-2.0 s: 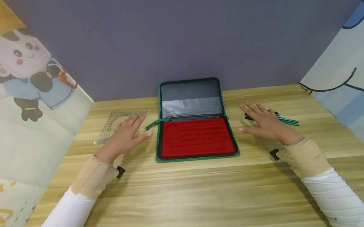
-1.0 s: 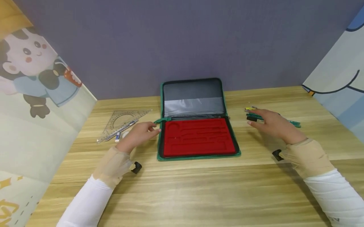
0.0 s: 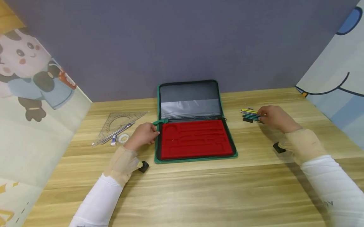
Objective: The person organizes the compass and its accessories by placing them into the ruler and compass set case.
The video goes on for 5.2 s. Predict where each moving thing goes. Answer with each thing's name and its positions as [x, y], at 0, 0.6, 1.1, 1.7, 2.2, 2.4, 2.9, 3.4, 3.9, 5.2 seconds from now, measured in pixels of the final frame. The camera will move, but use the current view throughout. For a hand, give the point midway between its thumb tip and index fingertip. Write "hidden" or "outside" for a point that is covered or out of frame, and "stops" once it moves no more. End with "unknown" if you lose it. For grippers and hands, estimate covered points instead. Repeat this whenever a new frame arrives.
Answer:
yellow utility knife: [253, 112] [253, 112] [253, 112] [253, 112] [255, 110] [254, 111] [252, 111] [253, 112] [252, 112] [244, 110]
right hand: [262, 116] [265, 111] [265, 111] [265, 114] [266, 114] [265, 114] [265, 114] [266, 114] [264, 115] [255, 113]

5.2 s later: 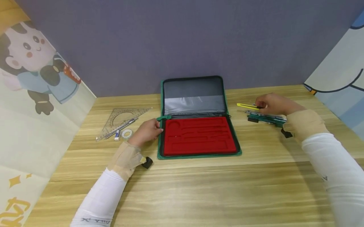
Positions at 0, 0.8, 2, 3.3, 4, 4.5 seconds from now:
yellow utility knife: [250, 106] [232, 112] [220, 115] [208, 120] [205, 122] [203, 122]
right hand: [261, 110] [244, 113] [230, 115] [216, 121] [213, 122] [211, 122]

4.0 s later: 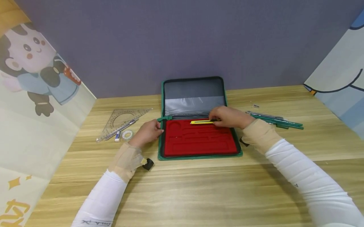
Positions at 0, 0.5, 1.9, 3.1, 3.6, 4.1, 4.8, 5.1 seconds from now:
right hand: [214, 123] [212, 123] [212, 123] [213, 122] [223, 117] [239, 111] [252, 107] [257, 104]

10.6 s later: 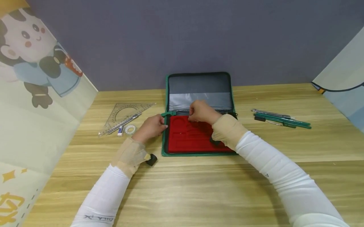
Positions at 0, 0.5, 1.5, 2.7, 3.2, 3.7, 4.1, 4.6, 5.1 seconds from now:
right hand: [192, 118] [191, 119] [192, 118] [221, 110] [239, 111] [259, 112] [277, 112] [280, 114] [280, 115]

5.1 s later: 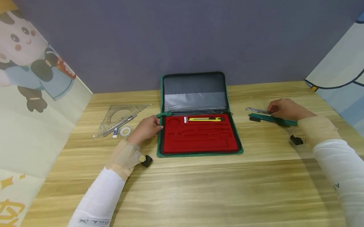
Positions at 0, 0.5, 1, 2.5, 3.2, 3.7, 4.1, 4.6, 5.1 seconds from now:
silver drafting compass: [264, 112] [264, 111] [263, 111] [235, 117] [222, 120] [209, 121] [204, 123] [199, 125] [197, 127]
right hand: [274, 114] [273, 114] [272, 114] [247, 120] [233, 121] [221, 123] [215, 124] [212, 125] [210, 126]

